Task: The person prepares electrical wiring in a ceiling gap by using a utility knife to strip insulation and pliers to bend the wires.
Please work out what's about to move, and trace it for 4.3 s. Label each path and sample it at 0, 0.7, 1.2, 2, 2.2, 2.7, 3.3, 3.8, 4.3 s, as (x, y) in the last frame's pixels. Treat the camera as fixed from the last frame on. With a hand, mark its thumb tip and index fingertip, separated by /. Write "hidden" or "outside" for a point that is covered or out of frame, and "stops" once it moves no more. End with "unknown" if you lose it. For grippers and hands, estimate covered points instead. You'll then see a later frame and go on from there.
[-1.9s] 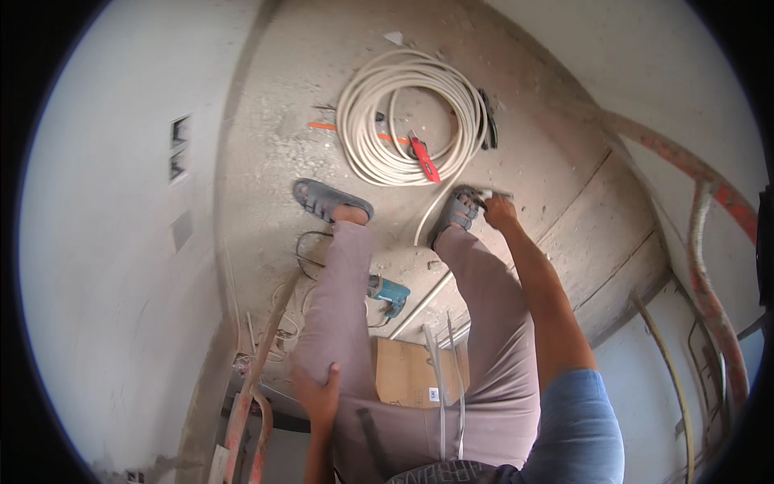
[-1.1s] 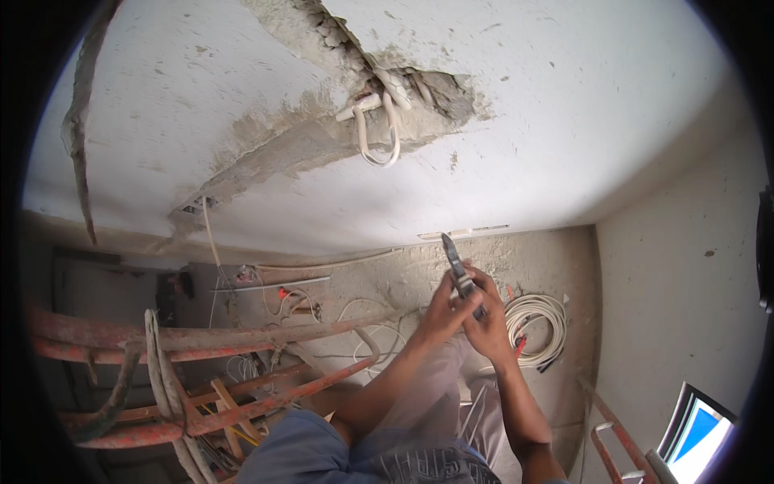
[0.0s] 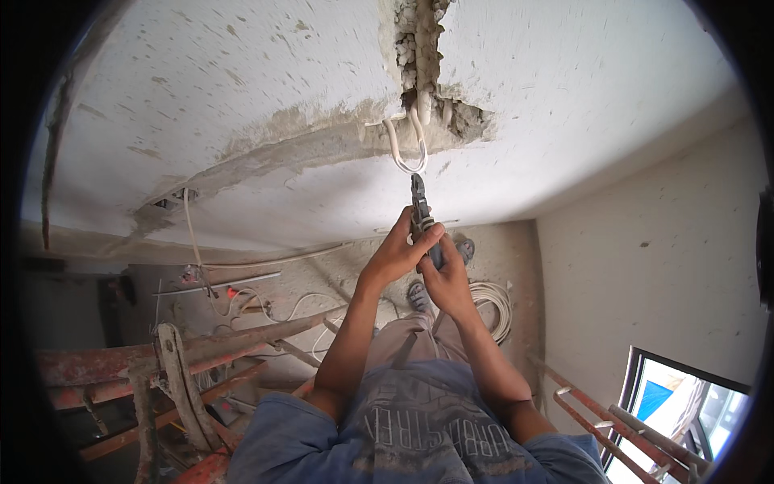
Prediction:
dark-handled cutting pliers: (422, 217) (412, 204) (400, 202) (453, 243) (469, 254) (492, 207) (431, 196) (399, 172) (397, 165)
short looped white electrical cable: (410, 161) (410, 161) (405, 154) (404, 156) (408, 157) (412, 160) (401, 137) (405, 132) (405, 130)
left hand: (441, 229)/(426, 212) (411, 212)/(399, 192) (387, 163)/(381, 140) (400, 168)/(401, 166) (406, 171)/(404, 168) (409, 178)/(406, 169) (391, 149)/(391, 147) (393, 143)/(385, 146) (390, 143)/(383, 145)
right hand: (421, 256)/(422, 234) (402, 217)/(409, 207) (391, 212)/(395, 210) (448, 262)/(441, 271) (461, 272)/(456, 283) (518, 231)/(505, 208) (434, 225)/(429, 202) (395, 196)/(398, 169) (398, 180)/(401, 160)

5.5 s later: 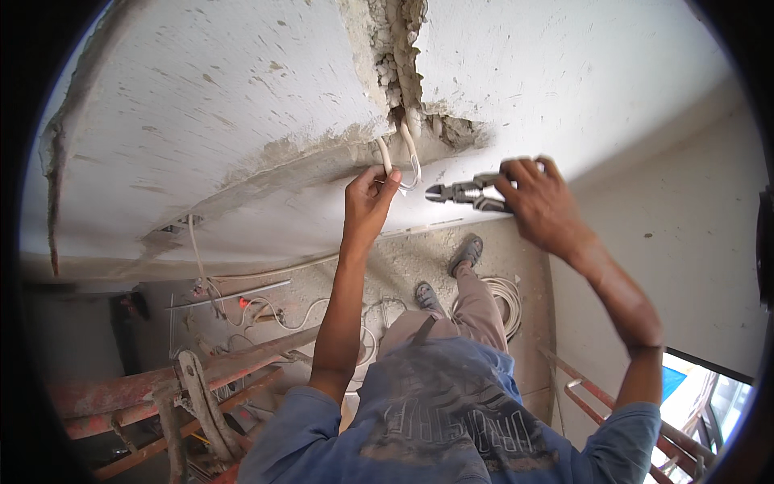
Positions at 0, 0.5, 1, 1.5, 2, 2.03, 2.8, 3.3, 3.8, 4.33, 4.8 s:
dark-handled cutting pliers: (472, 194) (418, 164) (410, 162) (408, 166) (436, 185) (438, 185) (448, 278) (439, 263) (411, 244) (454, 296) (443, 267)
short looped white electrical cable: (404, 177) (398, 173) (400, 172) (396, 168) (401, 172) (402, 172) (395, 174) (385, 172) (374, 176) (393, 182) (389, 183)
left hand: (399, 173)/(398, 173) (394, 178)/(392, 170) (396, 178)/(393, 169) (395, 177)/(391, 167) (398, 176)/(394, 168) (398, 176)/(394, 168) (394, 193)/(393, 182) (389, 183)/(380, 184) (355, 183)/(358, 180) (385, 196)/(395, 186) (388, 192)/(395, 187)
right hand: (510, 192)/(497, 179) (465, 166)/(454, 147) (458, 169)/(440, 154) (442, 176)/(430, 169) (470, 202)/(467, 187) (469, 202)/(469, 186) (449, 304)/(444, 297) (441, 291)/(438, 283) (414, 269)/(410, 259) (460, 316)/(456, 309) (455, 293)/(446, 272)

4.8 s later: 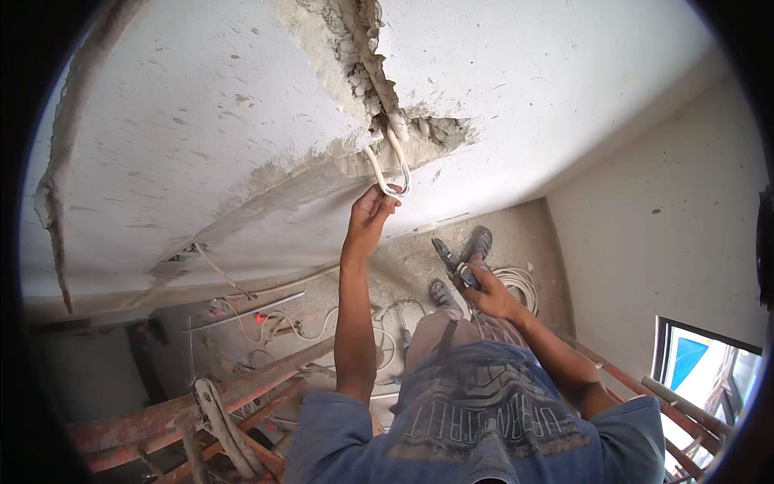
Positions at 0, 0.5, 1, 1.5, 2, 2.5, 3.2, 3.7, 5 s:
dark-handled cutting pliers: (456, 266) (429, 251) (408, 215) (405, 204) (413, 230) (464, 256) (480, 265) (491, 270) (504, 255)
short looped white electrical cable: (393, 186) (386, 180) (379, 168) (380, 165) (387, 175) (394, 179) (395, 179) (400, 179) (413, 177)
left hand: (393, 196)/(400, 190) (381, 189)/(387, 200) (370, 175)/(378, 185) (370, 171)/(374, 190) (388, 182)/(390, 194) (386, 197)/(383, 198) (379, 188)/(379, 184) (409, 186)/(418, 174) (438, 165)/(450, 163)
right hand: (469, 292)/(459, 270) (438, 280)/(429, 264) (418, 242)/(414, 210) (416, 228)/(411, 204) (426, 255)/(424, 250) (464, 282)/(458, 263) (477, 288)/(475, 286) (484, 286)/(481, 287) (500, 269)/(497, 267)

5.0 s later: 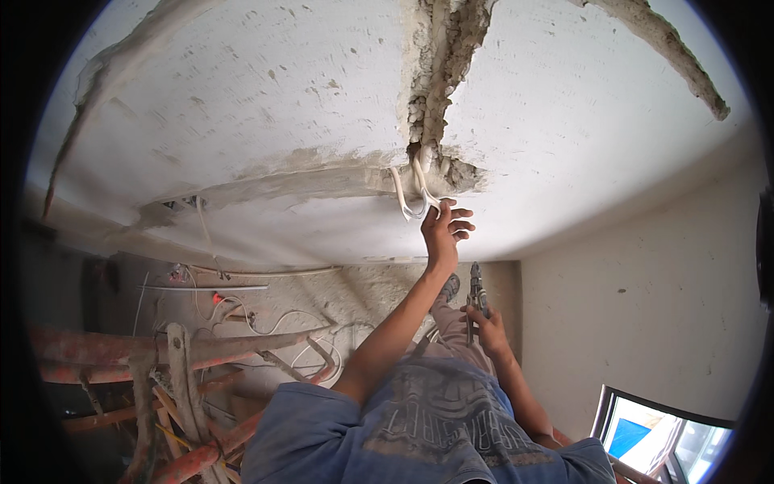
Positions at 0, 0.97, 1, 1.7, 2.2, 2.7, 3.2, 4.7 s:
dark-handled cutting pliers: (475, 296) (455, 291) (455, 291) (440, 287) (438, 289) (440, 271) (445, 217) (436, 239)
short looped white electrical cable: (418, 206) (390, 191) (391, 191) (383, 171) (378, 164) (379, 172) (390, 180) (409, 202)
left hand: (444, 202)/(453, 203) (410, 213)/(407, 205) (409, 213)/(407, 205) (412, 189)/(400, 190) (406, 176)/(387, 189) (400, 181)/(397, 186) (401, 198)/(397, 191) (407, 213)/(402, 208)
right hand: (469, 308)/(466, 306) (448, 301)/(443, 299) (448, 301)/(443, 299) (432, 297)/(428, 293) (431, 301)/(427, 298) (438, 301)/(435, 290) (469, 244)/(468, 230) (439, 268)/(437, 253)

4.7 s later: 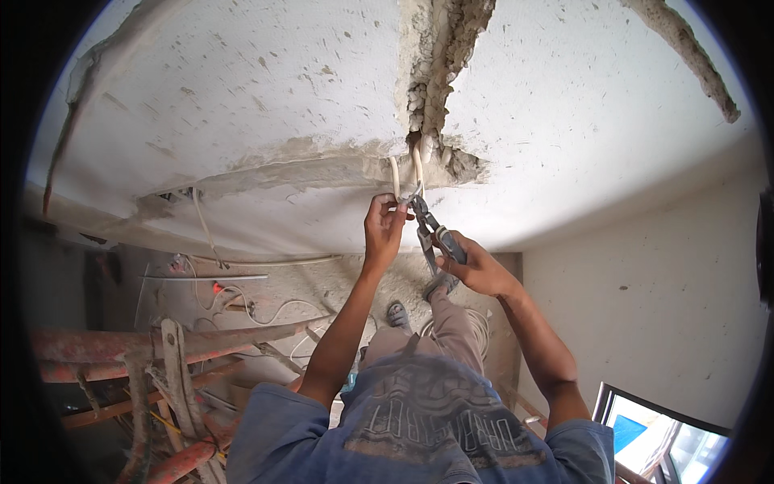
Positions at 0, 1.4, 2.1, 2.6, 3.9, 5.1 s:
dark-handled cutting pliers: (434, 231) (450, 271) (462, 287) (456, 260) (448, 378) (456, 354)
short looped white electrical cable: (408, 192) (405, 200) (397, 189) (389, 187) (246, 85) hidden
left hand: (405, 205)/(400, 199) (390, 197)/(388, 191) (407, 201)/(407, 195) (403, 201)/(405, 200) (382, 381)/(368, 358) (383, 382)/(369, 364)
right hand: (437, 261)/(435, 246) (443, 299)/(438, 293) (454, 316)/(457, 309) (451, 293)/(447, 276) (438, 380)/(441, 387) (447, 361)/(456, 363)

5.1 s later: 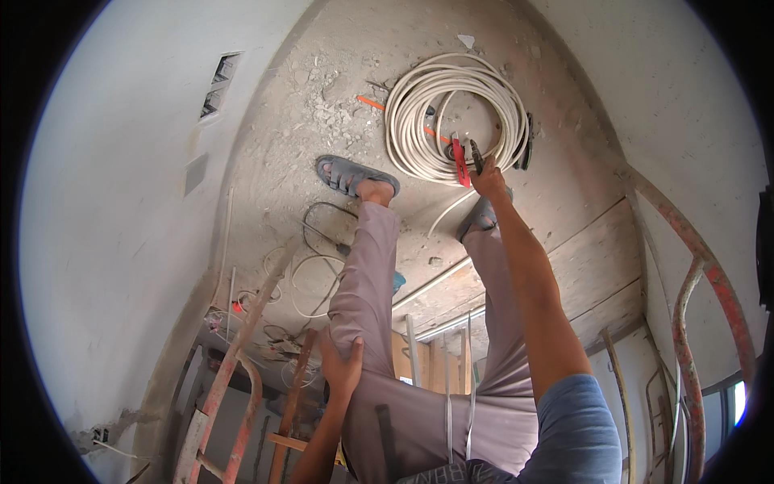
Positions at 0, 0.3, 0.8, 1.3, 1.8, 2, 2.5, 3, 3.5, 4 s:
dark-handled cutting pliers: (473, 154) (493, 166) (473, 163) (473, 163) (473, 163) hidden hidden hidden hidden hidden
left hand: (362, 341)/(328, 326) (369, 333)/(341, 322) (430, 323)/(414, 310) (419, 315)/(412, 305) (404, 360)/(406, 353) (422, 364)/(422, 355) (447, 351)/(447, 340) (410, 361)/(414, 351) (323, 342)/(330, 334) (257, 355)/(262, 346)
right hand: (471, 172)/(489, 159) (484, 177)/(493, 163) (520, 218)/(519, 215) (546, 226)/(544, 217) (469, 220)/(475, 215) (429, 231)/(436, 226) (410, 273)/(413, 263) (346, 292)/(360, 274) (337, 321)/(340, 313) (294, 338)/(302, 335)

